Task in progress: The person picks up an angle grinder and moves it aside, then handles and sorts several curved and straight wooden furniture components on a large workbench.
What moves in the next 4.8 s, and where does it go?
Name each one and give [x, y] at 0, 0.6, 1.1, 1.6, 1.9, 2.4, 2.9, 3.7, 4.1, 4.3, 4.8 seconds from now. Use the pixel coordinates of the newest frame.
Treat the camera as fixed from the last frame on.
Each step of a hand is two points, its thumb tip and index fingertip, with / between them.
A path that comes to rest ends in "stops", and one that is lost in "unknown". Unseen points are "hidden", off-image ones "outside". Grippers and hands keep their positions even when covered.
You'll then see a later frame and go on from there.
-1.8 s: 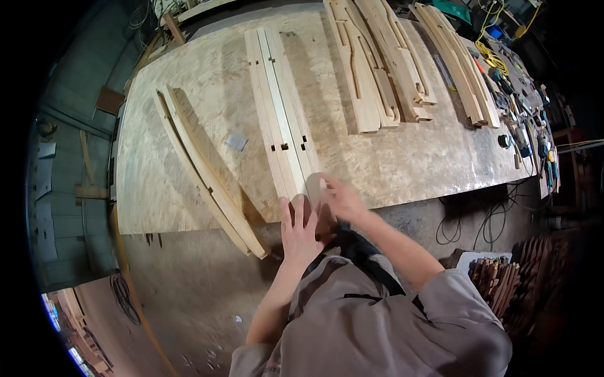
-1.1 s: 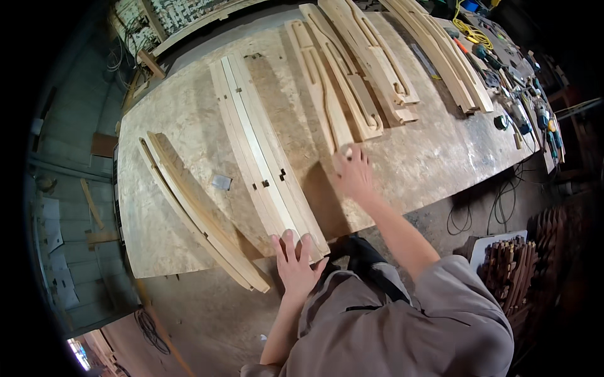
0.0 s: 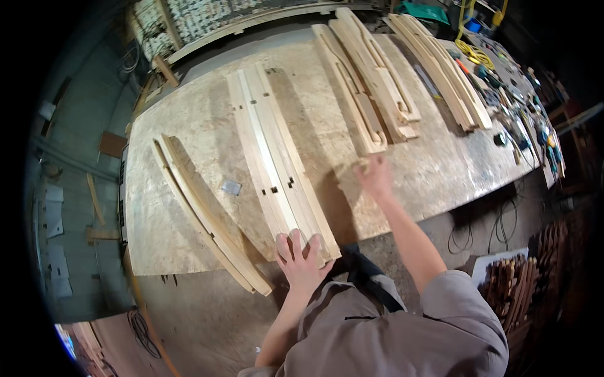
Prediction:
curved grooved wooden rail: [351, 92] [340, 98] [231, 177] [192, 216] stops
curved notched wooden rail: [192, 222] [192, 222] [179, 229] [180, 230] [176, 225] stops
curved notched wooden rail: [203, 219] [203, 219] [185, 223] [185, 223] [182, 221] stops
curved rail with hooked groove: [385, 68] [385, 68] [385, 68] [385, 68] [385, 68] [375, 63] [375, 53] [323, 118] [308, 162] [292, 159] [290, 158]
curved grooved wooden rail: hidden hidden hidden hidden hidden hidden [389, 73] [389, 73] [389, 73] [389, 73] [377, 61]
left hand: [330, 261]/[317, 238] [265, 278]/[233, 283] [238, 272]/[223, 276] [246, 284]/[224, 272] [243, 286]/[221, 278] [256, 320]/[249, 319] [343, 346]/[341, 347] [303, 291]/[299, 285] [333, 272]/[307, 245] [333, 267]/[310, 238] [328, 267]/[307, 242]
right hand: [357, 169]/[370, 153] [364, 136]/[369, 135] [275, 230]/[275, 218] [233, 273]/[237, 258] [249, 264]/[246, 247] [385, 118]/[399, 101] [389, 94]/[396, 83] [350, 189]/[353, 164] [338, 236]/[337, 215] [330, 246]/[330, 224] [378, 115]/[392, 95]

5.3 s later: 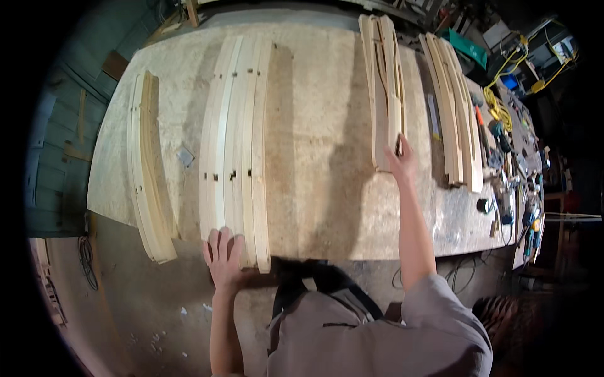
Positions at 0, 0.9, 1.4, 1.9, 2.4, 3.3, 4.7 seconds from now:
curved grooved wooden rail: [394, 94] [315, 165] [266, 152] [268, 147] stops
curved rail with hooked groove: hidden [373, 97] [373, 97] [377, 87] [340, 114] [123, 180] hidden
left hand: [257, 267]/[238, 238] [262, 267]/[240, 234] [260, 263]/[241, 235] [228, 278]/[221, 269] [297, 213]/[270, 178] [141, 221]/[138, 203] [246, 264]/[249, 260]
right hand: [386, 149]/[403, 136] [305, 236]/[323, 203] [282, 222]/[297, 200] [360, 139]/[376, 133] [316, 208]/[319, 185] [275, 254]/[273, 237] [459, 163]/[467, 164]

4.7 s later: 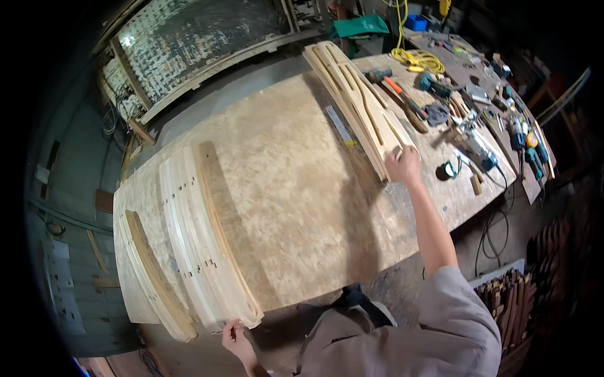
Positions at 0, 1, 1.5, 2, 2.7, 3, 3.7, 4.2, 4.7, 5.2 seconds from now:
curved grooved wooden rail: [361, 111] [367, 125] [360, 136] [320, 189] [204, 232] [171, 261] [160, 276] [152, 273] stops
curved grooved wooden rail: hidden hidden hidden [347, 116] [347, 116] [347, 116] [347, 116] [347, 116] [353, 108] [364, 124]
left hand: [236, 325]/[237, 321] [256, 331]/[257, 326] [265, 334]/[267, 331] [264, 332]/[266, 331] [226, 321]/[219, 313] [202, 340]/[202, 336] [189, 333]/[184, 319] [193, 346]/[200, 338] [270, 364]/[273, 364] [281, 336]/[281, 333]
right hand: [390, 150]/[403, 144] [389, 186]/[387, 181] [374, 193]/[371, 179] [350, 259]/[348, 241] [240, 305]/[233, 285] [204, 313]/[200, 299] [190, 315]/[190, 313] [285, 237]/[285, 225] [374, 163]/[380, 145] [383, 187]/[395, 169]

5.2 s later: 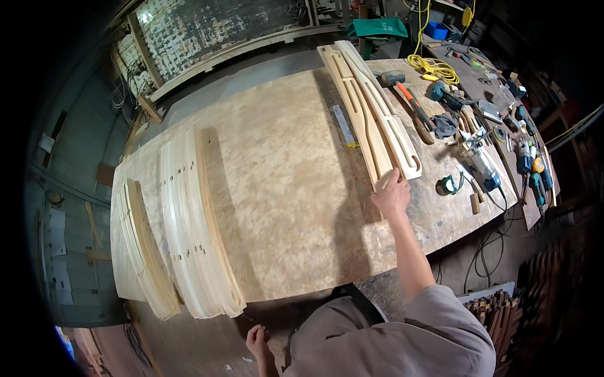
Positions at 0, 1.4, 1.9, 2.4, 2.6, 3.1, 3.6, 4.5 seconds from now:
curved grooved wooden rail: [365, 127] [148, 251] [143, 252] stops
pale rail with hooked groove: hidden [363, 110] [363, 110] [363, 110] [363, 110] [365, 122] [346, 134] [224, 216]
left hand: [261, 328]/[261, 326] [174, 315]/[166, 317] [179, 306]/[160, 301] [209, 347]/[211, 348] [254, 352]/[255, 353] [244, 335]/[243, 333] [263, 349]/[263, 346] [224, 312]/[241, 306]
right hand: [378, 193]/[392, 176] [177, 280]/[177, 273] [168, 287]/[169, 276] [243, 228]/[243, 220] [394, 189]/[396, 188] [387, 177]/[392, 180] [350, 192]/[350, 187] [253, 277]/[260, 260]

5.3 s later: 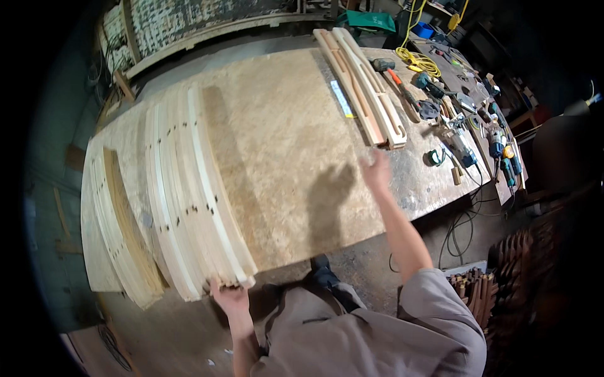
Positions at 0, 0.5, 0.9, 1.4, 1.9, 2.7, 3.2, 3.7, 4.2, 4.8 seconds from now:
pale rail with hooked groove: [375, 87] [379, 87] [381, 97] [374, 102] [336, 122] [222, 184] [220, 177] stops
reddish grooved wooden rail: [354, 90] [354, 90] [354, 90] [354, 90] [354, 90] [354, 90] [344, 82] [365, 80] [190, 151] [127, 219]
left hand: [213, 277]/[222, 269] [245, 332]/[250, 335] [253, 328]/[256, 327] [271, 336]/[271, 335] [278, 337]/[277, 336] [258, 345]/[260, 344] [261, 336]/[261, 335] [276, 338]/[274, 337] [284, 360]/[283, 358] [218, 355]/[217, 353]
right hand: [359, 161]/[373, 150] [391, 147]/[401, 127] [395, 158]/[406, 139] [395, 143]/[387, 142] [358, 179]/[362, 166] [253, 255]/[260, 231] [363, 137]/[379, 129] [395, 121]/[370, 123] [234, 248]/[224, 217] [152, 263]/[157, 253]

